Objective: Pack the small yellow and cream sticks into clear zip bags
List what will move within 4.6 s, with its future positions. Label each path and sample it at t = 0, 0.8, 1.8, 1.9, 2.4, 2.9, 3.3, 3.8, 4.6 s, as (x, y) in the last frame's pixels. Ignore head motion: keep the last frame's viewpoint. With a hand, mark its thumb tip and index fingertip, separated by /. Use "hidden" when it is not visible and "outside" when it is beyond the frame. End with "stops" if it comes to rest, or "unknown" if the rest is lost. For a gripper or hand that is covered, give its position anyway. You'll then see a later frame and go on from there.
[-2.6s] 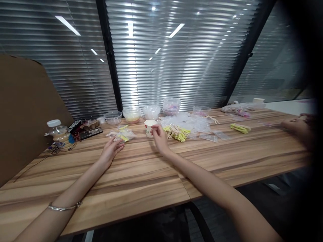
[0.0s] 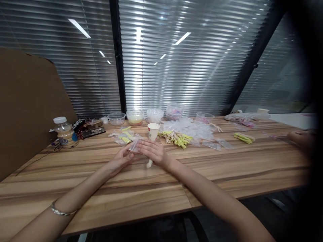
cream stick: (149, 163) (140, 147) (139, 149) (139, 150) (138, 150) (137, 149) (136, 150) (134, 152) hidden
clear zip bag: (134, 145) (132, 150) (133, 151) stops
left hand: (135, 154)/(140, 142) (131, 155)/(131, 145) (133, 157)/(131, 149) (133, 157)/(131, 149) (136, 158)/(135, 148) (139, 158)/(137, 145) (138, 157)/(135, 145) (139, 158)/(137, 145) (138, 156)/(136, 142)
right hand: (145, 155)/(137, 151) (145, 148)/(145, 144) (145, 147)/(145, 147) (145, 147)/(145, 147) (140, 150)/(142, 147) (141, 147)/(141, 145) (141, 148)/(138, 147) stops

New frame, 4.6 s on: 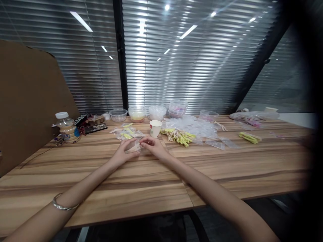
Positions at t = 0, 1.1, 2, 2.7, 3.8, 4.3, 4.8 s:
clear zip bag: (136, 147) (142, 151) (143, 152) (143, 156) (144, 156) (144, 154) (140, 152)
left hand: (139, 153)/(138, 139) (141, 158)/(143, 143) (142, 160)/(144, 145) (142, 164)/(145, 148) (140, 154)/(142, 145) (140, 150)/(139, 142) (139, 151)/(137, 146)
right hand: (142, 144)/(140, 142) (142, 147)/(143, 143) (141, 154)/(138, 142) (143, 154)/(137, 150) (140, 151)/(140, 147) (140, 145)/(140, 146) (139, 146)/(141, 148)

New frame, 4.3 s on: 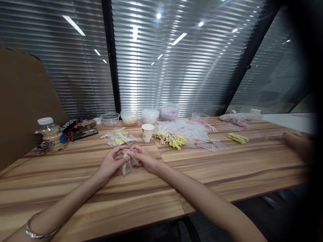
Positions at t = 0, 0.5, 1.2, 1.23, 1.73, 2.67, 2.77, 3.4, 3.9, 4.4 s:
cream stick: (124, 169) (129, 165) (130, 165) (129, 165) (131, 167) (134, 167) (135, 164) (97, 138) stops
clear zip bag: (129, 163) (127, 159) (129, 163) (129, 162) (131, 165) (134, 168) (135, 163) (100, 138) stops
cream stick: hidden hidden hidden hidden hidden hidden hidden hidden (167, 134) (188, 126)
left hand: (130, 156)/(130, 147) (129, 157)/(128, 152) (128, 153)/(129, 156) (128, 153)/(129, 156) (130, 155)/(132, 155) (127, 157)/(122, 168) (127, 156)/(123, 166) (126, 150)/(128, 143) (131, 167)/(137, 162) (131, 168)/(138, 164)
right hand: (130, 151)/(131, 152) (129, 152)/(132, 153) (131, 153)/(134, 154) (131, 153)/(134, 154) (129, 154)/(132, 155) (135, 144)/(136, 155) (147, 133)/(144, 146) (172, 135)/(171, 133) (168, 134)/(167, 133) (185, 125)/(187, 124)

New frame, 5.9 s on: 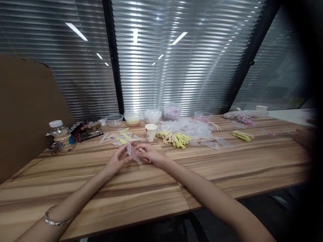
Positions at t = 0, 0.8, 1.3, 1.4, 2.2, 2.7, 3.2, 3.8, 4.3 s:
cream stick: (143, 151) (143, 157) (140, 150) (138, 150) (134, 152) (133, 155) (132, 157) (131, 158) (130, 161)
clear zip bag: (133, 153) (130, 154) (131, 154) (132, 155) (131, 156) (132, 156) (131, 157) (131, 159) (134, 162)
left hand: (132, 157)/(134, 142) (133, 158)/(133, 147) (136, 160)/(134, 149) (136, 161)/(134, 149) (136, 160)/(135, 149) (137, 160)/(138, 150) (137, 160)/(138, 152) (137, 164)/(138, 152) (137, 168)/(141, 152)

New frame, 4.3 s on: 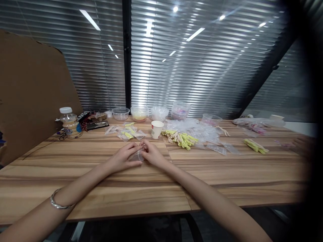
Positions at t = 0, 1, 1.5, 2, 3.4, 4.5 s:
cream stick: (135, 154) (132, 159) (133, 160) (134, 157) (139, 156) (143, 155)
left hand: (140, 163)/(146, 147) (140, 155)/(143, 148) (140, 155)/(141, 146) (138, 148)/(136, 145) (137, 145)/(136, 147) (138, 146)/(137, 151)
right hand: (143, 152)/(140, 148) (141, 152)/(141, 148) (141, 149)/(142, 148) (139, 148)/(138, 150) (141, 145)/(143, 148) (141, 144)/(144, 147)

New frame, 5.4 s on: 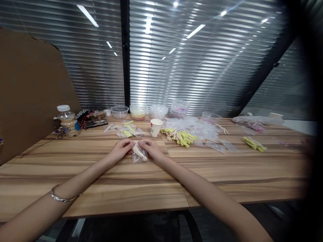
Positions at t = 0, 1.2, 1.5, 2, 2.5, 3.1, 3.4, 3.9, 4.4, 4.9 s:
cream stick: (140, 154) (135, 142) (133, 144) (138, 142) (132, 132) (123, 131) stops
clear zip bag: (139, 153) (135, 143) (134, 143) (138, 141) (131, 131) (123, 130) stops
yellow stick: hidden hidden hidden hidden hidden hidden hidden hidden (177, 123) (190, 125)
left hand: (136, 143)/(134, 148) (133, 140)/(134, 139) (131, 139)/(131, 140) (134, 144)/(133, 145) (127, 136)/(125, 137) (122, 135)/(121, 134) stops
right hand: (140, 143)/(140, 146) (139, 143)/(139, 149) (138, 145)/(138, 151) (145, 138)/(146, 144) (172, 126)/(170, 122) (169, 135)/(167, 130) (170, 134)/(169, 131) (171, 130)/(169, 129) (183, 122)/(184, 122) (190, 123)/(191, 125)

